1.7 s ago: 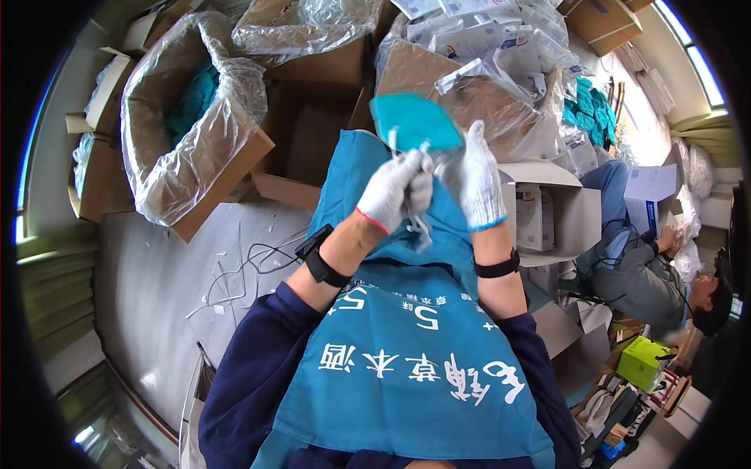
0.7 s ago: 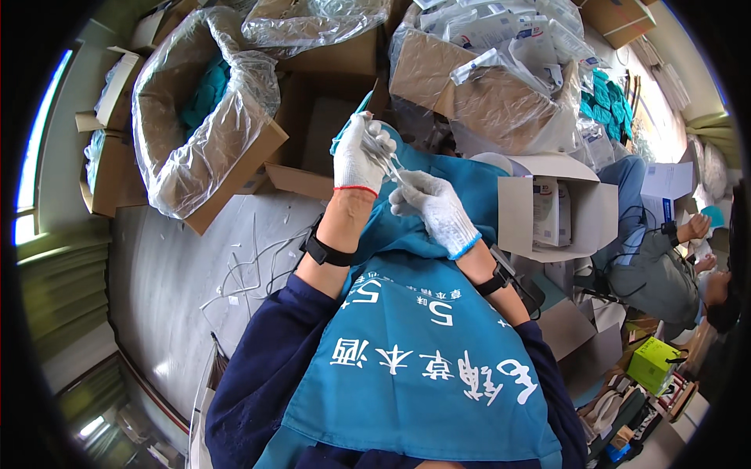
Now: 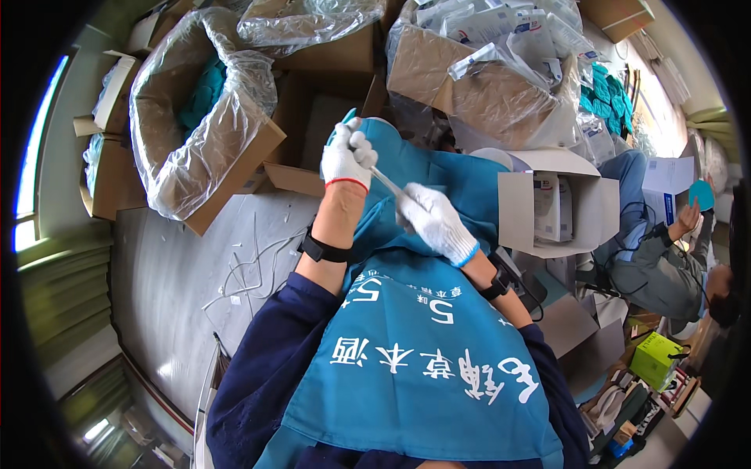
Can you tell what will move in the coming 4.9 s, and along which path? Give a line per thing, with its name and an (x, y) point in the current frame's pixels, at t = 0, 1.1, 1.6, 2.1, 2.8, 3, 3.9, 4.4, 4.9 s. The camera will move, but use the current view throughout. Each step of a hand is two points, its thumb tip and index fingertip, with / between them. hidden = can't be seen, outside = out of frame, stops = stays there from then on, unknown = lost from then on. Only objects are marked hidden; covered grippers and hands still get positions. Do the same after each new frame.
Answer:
teal folded face mask: (344, 121) (340, 147) (343, 147) (348, 149) (345, 147) stops
white elastic mask straps: (386, 182) (377, 200) (391, 211) (403, 216) (385, 193) (388, 200) (353, 144) (377, 184) (383, 187)
left hand: (338, 121)/(357, 121) (352, 151)/(359, 158) (358, 154)/(365, 156) (366, 155)/(375, 156) (365, 153)/(375, 161) (360, 152)/(370, 160) (356, 148)/(364, 159) (353, 149)/(362, 160) (347, 155)/(353, 156)
right hand: (401, 200)/(404, 214) (387, 213)/(387, 229) (401, 227)/(404, 243) (412, 239)/(415, 254) (388, 196)/(383, 211) (399, 215)/(399, 230) (462, 265)/(449, 262) (380, 194)/(384, 180) (393, 194)/(400, 192)

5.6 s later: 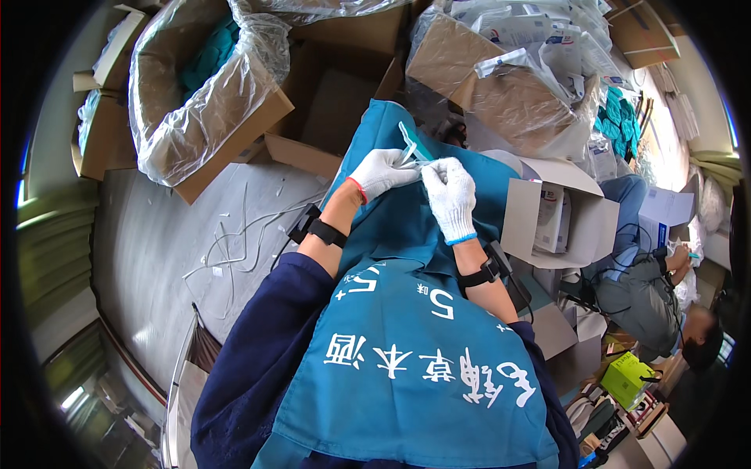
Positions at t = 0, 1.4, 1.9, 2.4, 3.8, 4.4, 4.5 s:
teal folded face mask: (417, 145) (403, 149) (397, 160) (432, 145) (445, 196) (454, 164) (462, 176)
white elastic mask straps: (412, 162) (396, 164) (379, 154) (408, 172) (409, 241) hidden hidden
left hand: (418, 170)/(414, 167) (390, 167)/(385, 163) (390, 167)/(372, 152) (400, 146)/(409, 157) (314, 103)/(316, 114) (432, 163)/(427, 158) (440, 173)/(437, 166)
right hand: (427, 170)/(433, 170) (402, 209)/(406, 217) (426, 101)/(409, 97) (430, 171)/(421, 171) (431, 211)/(425, 220) (494, 175)/(516, 152) (481, 172)/(499, 146)

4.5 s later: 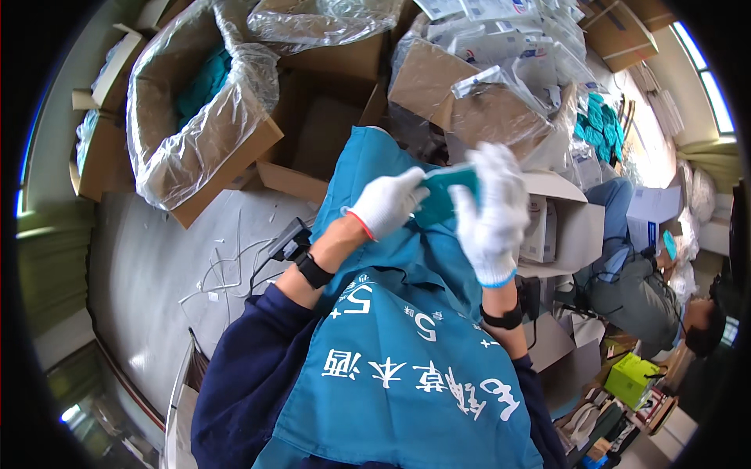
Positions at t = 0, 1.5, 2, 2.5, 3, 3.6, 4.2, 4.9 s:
teal folded face mask: (444, 193) (351, 139) hidden hidden hidden hidden hidden hidden
white elastic mask straps: hidden (395, 220) (359, 210) hidden hidden hidden hidden hidden
white printed mask pouch: hidden hidden hidden hidden hidden (570, 242) (470, 238) (426, 230)
left hand: (424, 192)/(421, 186) (393, 219)/(379, 230) (355, 163)/(343, 187) outside (365, 72)/(360, 65) (455, 192)/(455, 171) (463, 211)/(471, 204) (441, 210)/(438, 208)
right hand: (462, 188)/(477, 162) (380, 116)/(380, 112) (361, 153)/(354, 158) (467, 222)/(459, 220) (548, 238)/(546, 237) (588, 254)/(581, 250) (498, 217)/(495, 211) (451, 188)/(458, 190)

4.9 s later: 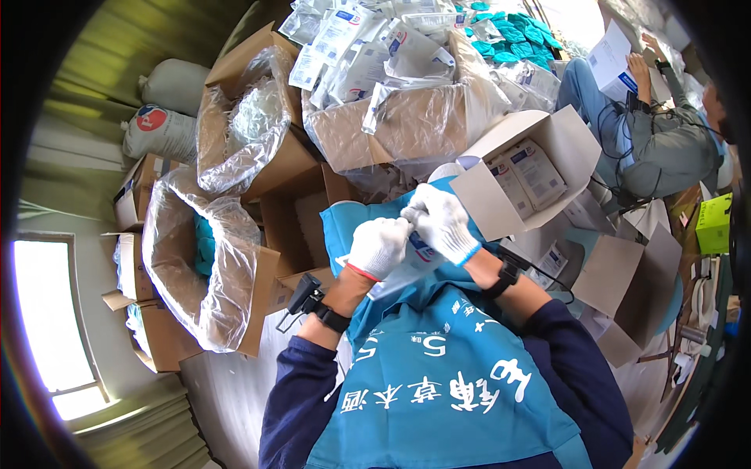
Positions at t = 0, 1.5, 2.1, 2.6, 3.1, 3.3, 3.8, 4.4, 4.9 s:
white printed mask pouch: (408, 260) (383, 223) (409, 137) (382, 74) (395, 66) (370, 75) stops
teal folded face mask: hidden (391, 223) (284, 232) (342, 232) (334, 218) (337, 206) (393, 191) (367, 190) (414, 138)
white elastic mask straps: hidden hidden hidden hidden (322, 205) (310, 196) (342, 237) (377, 227) (416, 213)
left hand: (411, 235)/(408, 236) (381, 242)/(377, 223) (272, 240)/(278, 235) (331, 240)/(323, 231) (326, 224)/(317, 220) (327, 210)/(328, 215) (299, 240)/(304, 247) (397, 232)/(402, 219) (421, 248)/(436, 271)
right hand: (409, 212)/(417, 209) (420, 208)/(413, 202) (443, 130)/(447, 133) (396, 96)/(401, 93) (383, 95)/(400, 98) (380, 96)/(385, 92) (416, 184)/(429, 188) (394, 180)/(397, 179) (421, 135)/(421, 134)

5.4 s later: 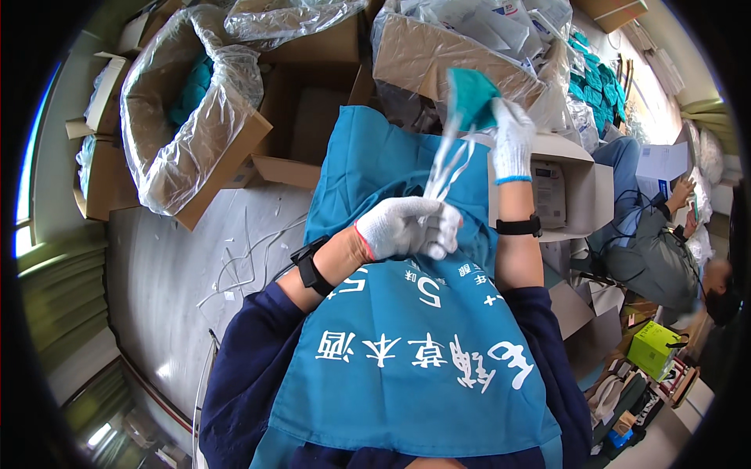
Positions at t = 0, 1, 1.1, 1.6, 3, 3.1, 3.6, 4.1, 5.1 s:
teal folded face mask: (472, 98) (396, 153) (396, 152) (398, 159) (411, 198) (425, 214) (438, 235) (427, 228) (430, 219)
white elastic mask straps: (446, 168) (404, 170) (403, 170) (402, 163) (418, 218) (421, 232) (397, 279) (443, 236) (463, 181)
left hand: (434, 201)/(453, 219) (389, 150)/(423, 147) (388, 151)/(422, 148) (430, 176)/(443, 172) (406, 254)/(414, 250) (407, 262)/(411, 261) (378, 279)/(352, 281) (301, 120)/(293, 110) (439, 184)/(431, 187)
right hand: (493, 100)/(488, 100) (411, 179)/(416, 172) (408, 181)/(414, 172) (424, 182)/(426, 175) (403, 240)/(425, 246) (411, 246)/(434, 266) (412, 277)/(430, 302) (483, 188)/(473, 199) (542, 150)/(519, 149)

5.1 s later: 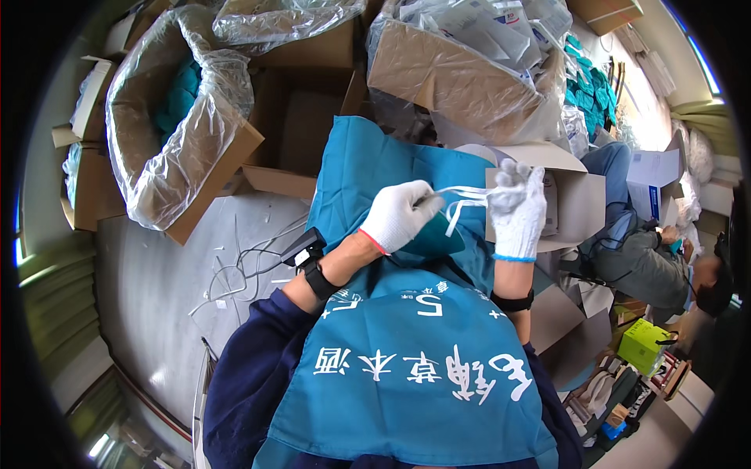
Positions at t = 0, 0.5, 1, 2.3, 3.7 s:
teal folded face mask: (429, 237) (415, 231) (416, 225) (300, 167) (375, 217)
white elastic mask straps: (462, 198) (417, 176) (375, 168) hidden (425, 177)
left hand: (438, 203)/(430, 204) (415, 179)/(404, 192) (362, 160)/(354, 153) (288, 95)/(310, 137) (386, 162)/(373, 181)
right hand: (540, 167)/(518, 165) (423, 208)/(426, 192) (430, 214)/(435, 220) (455, 186)/(458, 163) (415, 170)/(412, 192)

